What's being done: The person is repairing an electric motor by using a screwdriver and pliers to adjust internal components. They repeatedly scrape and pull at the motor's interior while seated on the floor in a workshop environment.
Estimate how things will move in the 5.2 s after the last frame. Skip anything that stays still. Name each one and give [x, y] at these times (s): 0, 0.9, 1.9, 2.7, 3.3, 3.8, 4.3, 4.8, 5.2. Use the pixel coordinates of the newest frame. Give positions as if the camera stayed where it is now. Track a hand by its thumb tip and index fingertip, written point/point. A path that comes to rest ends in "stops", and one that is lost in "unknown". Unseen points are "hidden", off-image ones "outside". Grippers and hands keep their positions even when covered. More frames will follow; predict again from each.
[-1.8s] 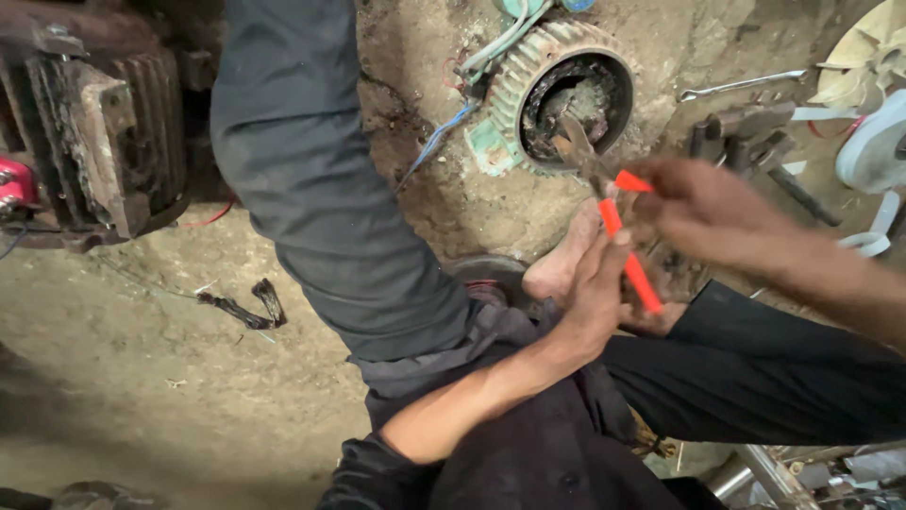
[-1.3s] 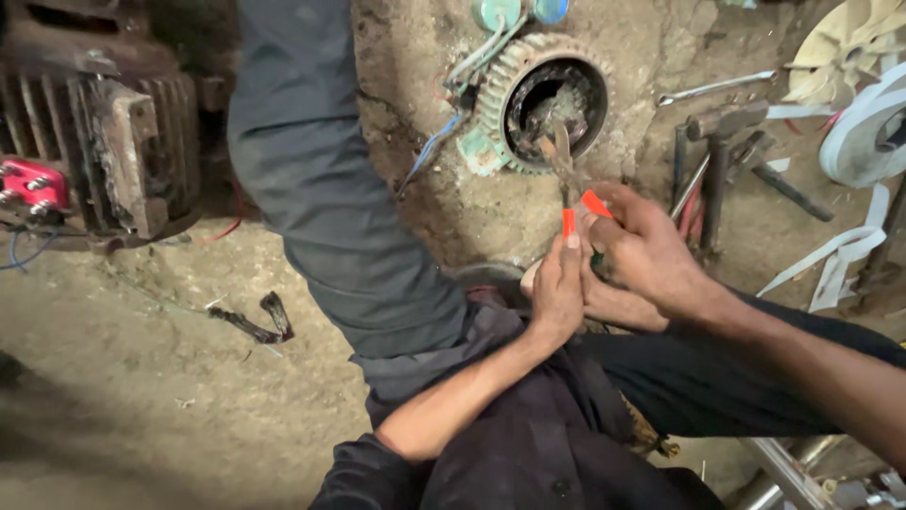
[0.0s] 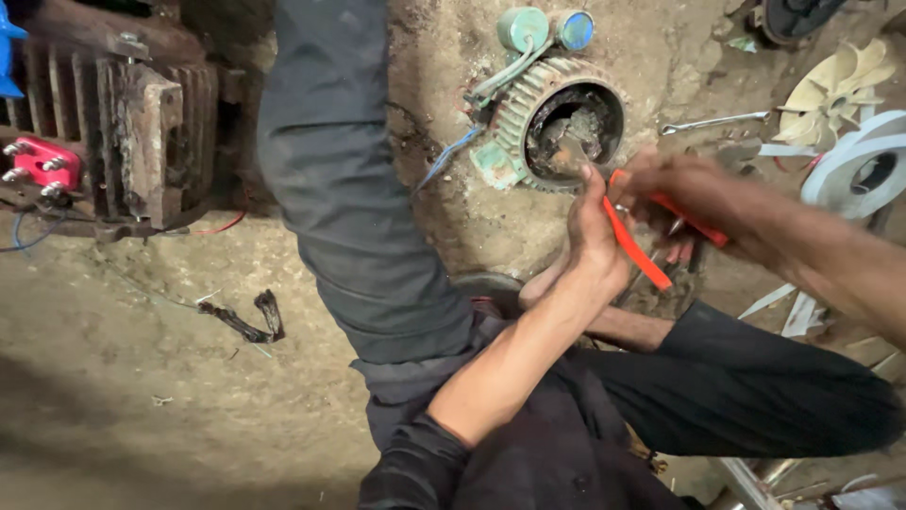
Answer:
red-handled cutting pliers: [610, 186] [583, 208] [697, 213] stops
green-handled screwdriver: hidden hidden hidden hidden [648, 304] [648, 304] [648, 304] [588, 269] [586, 264]
left hand: [586, 164]/[645, 162] [567, 223]/[608, 230] [540, 171]/[524, 97] [458, 209]/[461, 182] [539, 228]/[556, 182] [537, 210]/[573, 158] [547, 198]/[565, 156] [497, 218]/[496, 195] [498, 200]/[494, 180]
right hand: [632, 189]/[630, 208] [583, 249]/[590, 269] [600, 214]/[672, 179] [549, 171]/[634, 115] [606, 195]/[650, 144] [571, 216]/[587, 163] [618, 202]/[644, 157] [594, 260]/[611, 256] [710, 340]/[703, 325]

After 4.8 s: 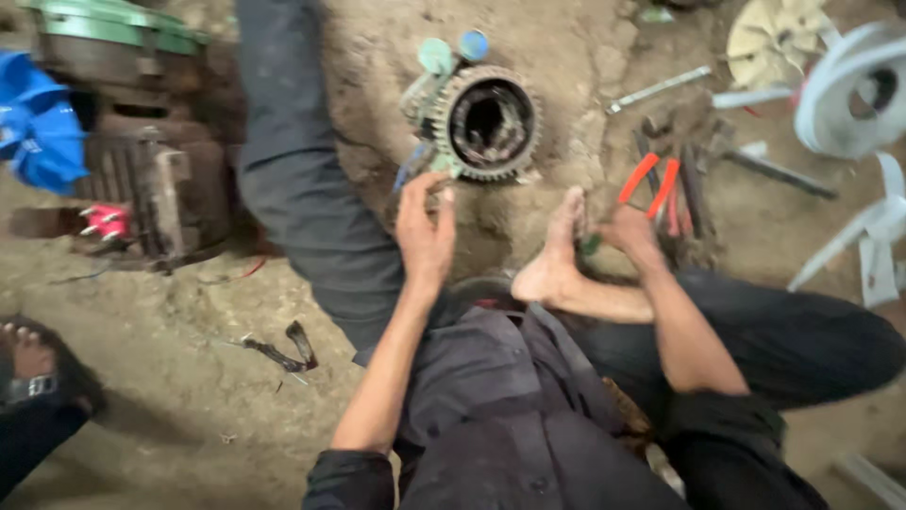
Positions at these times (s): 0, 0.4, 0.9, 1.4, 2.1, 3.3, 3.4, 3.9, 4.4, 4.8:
green-handled screwdriver: [590, 239] [572, 229] [533, 206] [515, 206] [539, 200] [556, 184] [549, 186] [520, 135] [536, 205] [520, 186]
left hand: [443, 193]/[437, 173] [451, 181]/[445, 165] [475, 182]/[431, 152] [471, 181]/[434, 152] stops
right hand: [593, 229]/[610, 221] [714, 275]/[707, 263] [535, 220]/[529, 189] [512, 217]/[516, 185] [539, 211]/[537, 187] [552, 199]/[557, 180] [542, 196]/[545, 176] [523, 141]/[530, 133] [532, 222]/[526, 191] [509, 194]/[503, 159]

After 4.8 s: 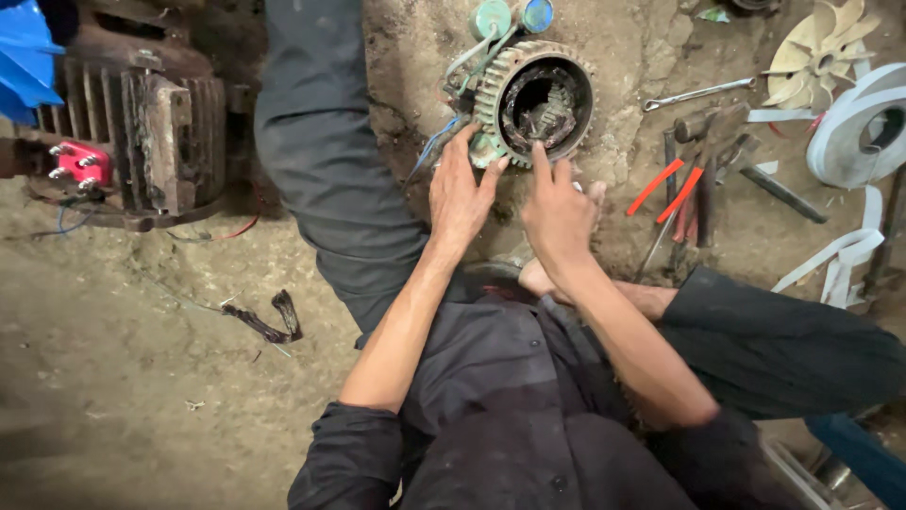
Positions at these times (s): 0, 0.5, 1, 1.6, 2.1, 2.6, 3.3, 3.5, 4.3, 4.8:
red-handled cutting pliers: [689, 164] [689, 164] [689, 164] [689, 164] [689, 164] [689, 164] [705, 151] [657, 190] [571, 195] [562, 160]
green-handled screwdriver: [552, 178] [549, 171] [563, 142] hidden hidden hidden [621, 239] stops
left hand: [503, 162]/[473, 126] [503, 163]/[473, 125] [503, 162]/[479, 126] [501, 162]/[479, 129] [504, 163]/[479, 131] [505, 162]/[479, 128] [551, 205]/[540, 178] [606, 208]/[591, 161] [583, 219]/[597, 242] [564, 199]/[578, 220]
right hand: [544, 187]/[544, 148] [544, 189]/[551, 156] [549, 141]/[555, 128] [558, 106]/[584, 106] [616, 122]/[640, 124] [661, 219]/[682, 215] [698, 184]/[700, 175] [666, 250]/[656, 227] [591, 216]/[573, 188] [599, 156]/[585, 154]

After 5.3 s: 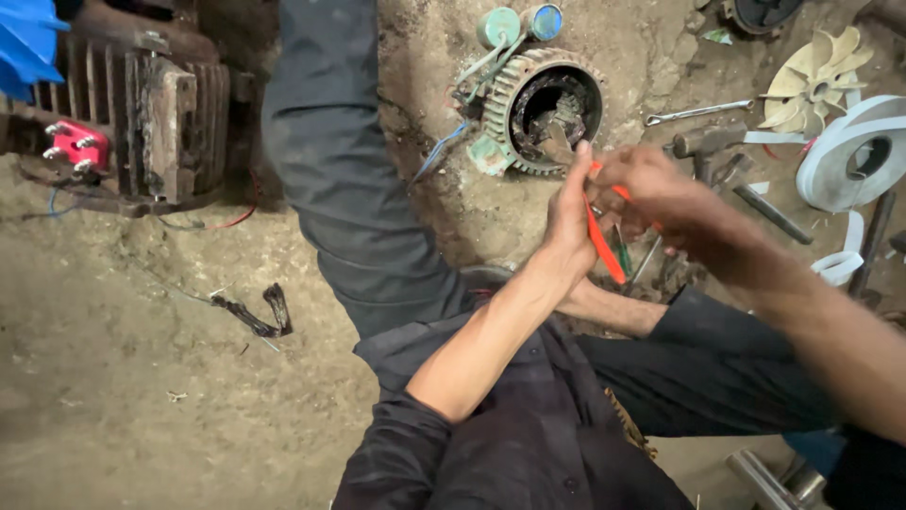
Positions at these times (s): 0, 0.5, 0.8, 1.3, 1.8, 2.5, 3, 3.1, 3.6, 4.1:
red-handled cutting pliers: [586, 173] [587, 151] [584, 138] [591, 162] [579, 173] [697, 172] stops
left hand: [581, 152]/[609, 167] [590, 146]/[624, 170] [604, 131]/[628, 157] [608, 140]/[629, 166] [599, 155]/[611, 170] [547, 165]/[541, 105] [532, 200]/[543, 139] [529, 190]/[539, 132] [552, 201]/[556, 149] [550, 214]/[574, 158]
right hand: [598, 173]/[598, 186] [614, 192]/[600, 222] [600, 182]/[598, 216] [604, 218]/[609, 243] [592, 240]/[590, 256] [604, 203]/[641, 173] [551, 197]/[559, 97] [547, 189]/[558, 90] [565, 195]/[576, 100] [576, 175]/[580, 103]

